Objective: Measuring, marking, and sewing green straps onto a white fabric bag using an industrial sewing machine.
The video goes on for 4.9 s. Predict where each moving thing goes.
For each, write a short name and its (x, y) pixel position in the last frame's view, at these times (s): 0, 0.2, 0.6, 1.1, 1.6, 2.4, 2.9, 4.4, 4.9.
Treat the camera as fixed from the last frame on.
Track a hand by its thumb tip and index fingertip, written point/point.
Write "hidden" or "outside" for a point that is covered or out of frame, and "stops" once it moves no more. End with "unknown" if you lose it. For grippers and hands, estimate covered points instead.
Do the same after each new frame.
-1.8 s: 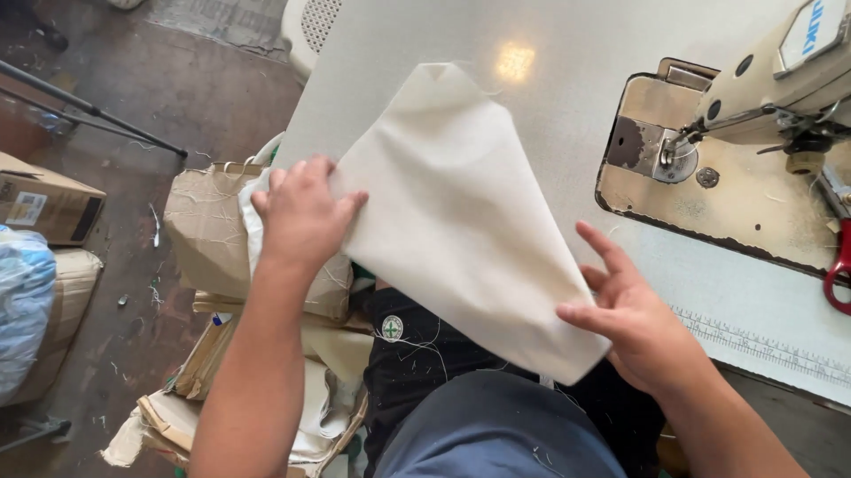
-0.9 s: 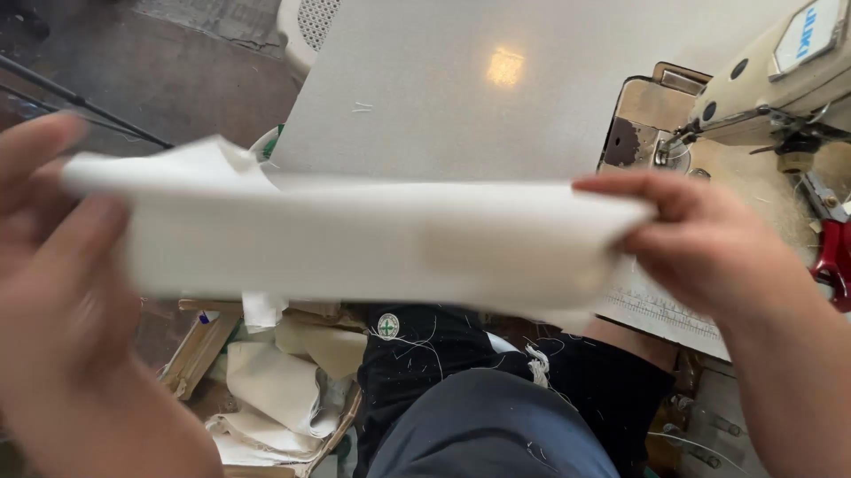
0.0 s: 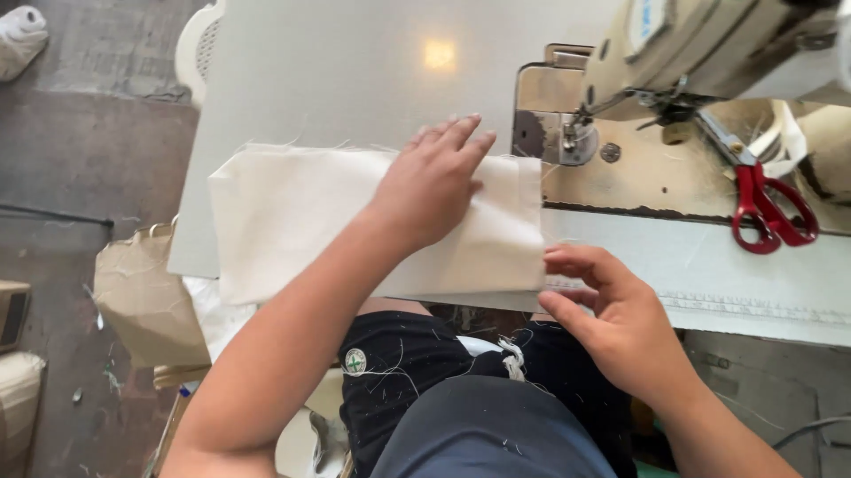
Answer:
white fabric panel: (366, 219) (378, 225) (434, 256) (374, 315) (340, 279) (391, 219) (368, 192) (362, 179) (362, 179)
left hand: (475, 182)/(490, 133) (478, 180)/(491, 182) (461, 241)/(369, 265) (301, 265)/(238, 317) (229, 232)/(233, 228) (475, 133)/(471, 124) (518, 216)/(501, 142) (495, 235)/(482, 184) (513, 223)/(513, 169)
right hand: (548, 298)/(545, 263) (617, 298)/(635, 261) (547, 278)/(551, 258) (523, 256)/(516, 235) (468, 262)/(472, 240) (508, 270)/(510, 250) (538, 300)/(547, 241) (522, 386)/(532, 381) unknown

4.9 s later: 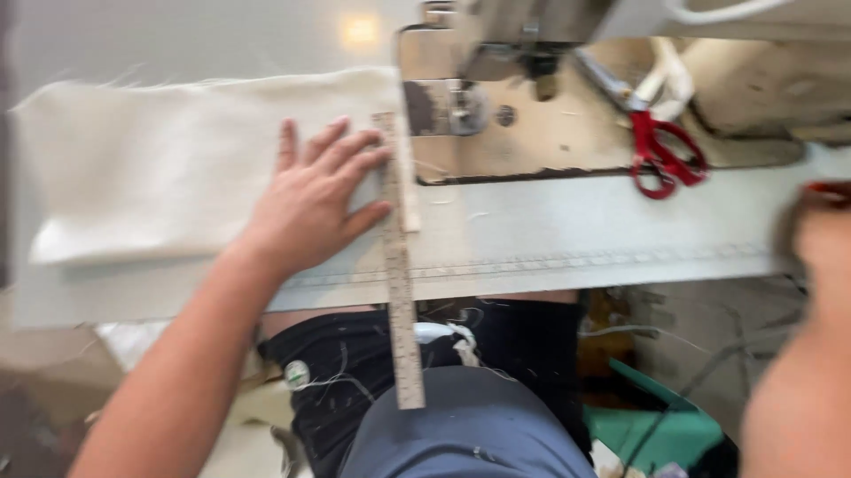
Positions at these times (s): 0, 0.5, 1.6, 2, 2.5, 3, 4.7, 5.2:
white fabric panel: (213, 166) (213, 166) (213, 166) (213, 166) (213, 166) (160, 214) (254, 261) (259, 267)
metal ruler: (398, 262) (399, 285) (394, 307) (390, 309) (390, 310) (390, 321) (469, 252) hidden
orange tailor's chalk: hidden (720, 187) (481, 171) (379, 154) (394, 140) (389, 158) outside outside
left hand: (396, 211)/(392, 151) (397, 236)/(389, 180) (394, 258)/(385, 196) (389, 258)/(371, 201) (390, 248)/(378, 198) (396, 248)/(346, 132) (383, 175)/(362, 166) unknown

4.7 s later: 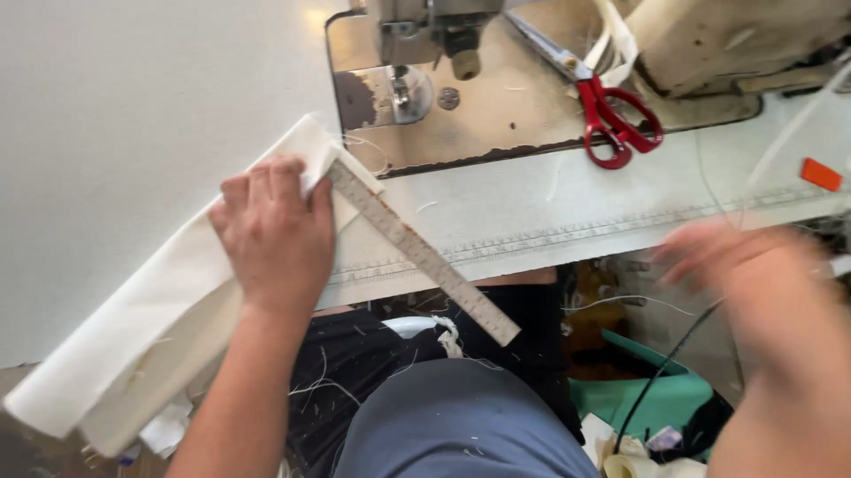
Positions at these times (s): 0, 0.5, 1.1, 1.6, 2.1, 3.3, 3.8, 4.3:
white fabric panel: (199, 285) (193, 293) (180, 310) (324, 284) (326, 221) (307, 236) stops
green strap: hidden hidden hidden hidden hidden hidden (237, 331) (199, 395)
right hand: (695, 247)/(671, 255) (799, 330)/(770, 335) outside/(586, 378) (513, 178)/(524, 151) (422, 193)/(425, 111) unknown

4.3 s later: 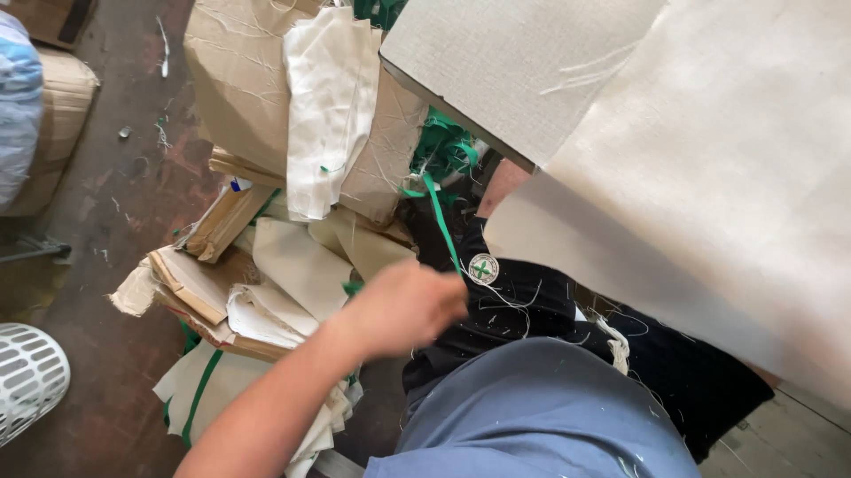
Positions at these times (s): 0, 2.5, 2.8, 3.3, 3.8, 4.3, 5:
green strap: (445, 232) outside outside outside outside outside outside

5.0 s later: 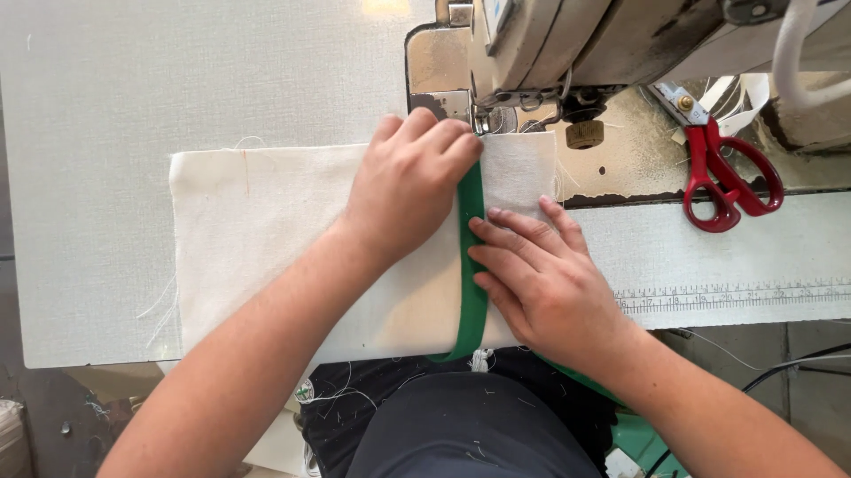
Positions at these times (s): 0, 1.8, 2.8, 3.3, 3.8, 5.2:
white fabric panel: (366, 252) (361, 244) (364, 246) (360, 240) (353, 214) (347, 214)
green strap: (473, 272) (474, 286) (480, 299) (477, 274) (477, 242) (475, 197)
left hand: (451, 147)/(467, 152) (479, 226)/(471, 155) (486, 264)/(479, 183) (485, 254)/(468, 178) (481, 192)/(468, 112) unknown
right hand: (479, 272)/(472, 254) outside (493, 388)/(497, 383) (478, 328)/(480, 269) (479, 271)/(476, 208) unknown

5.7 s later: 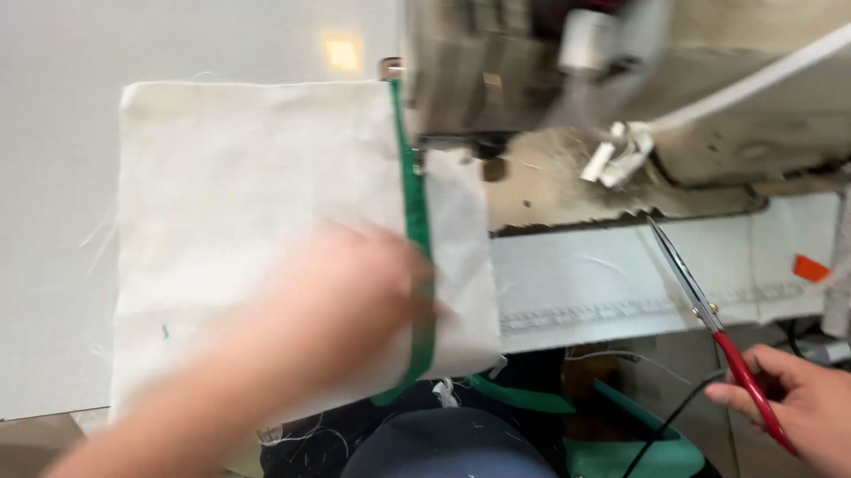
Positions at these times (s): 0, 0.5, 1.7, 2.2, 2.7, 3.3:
white fabric panel: (299, 239) (299, 239) (310, 260) (304, 255) (302, 206) (296, 208)
green strap: (419, 246) (419, 246) (428, 297) (424, 277) (420, 242) (422, 267)
red-handled scissors: (718, 332) (702, 385) (661, 216) stops
left hand: (414, 281)/(405, 271) (541, 164)/(569, 128) (433, 377)/(403, 356) (430, 298)/(414, 239) (427, 258)/(410, 196) (424, 277)/(413, 228)
right hand: (706, 388)/(733, 397) (695, 437)/(718, 451) (441, 358)/(423, 346) (445, 350)/(435, 324) (442, 305)/(429, 278) (450, 321)/(430, 305)

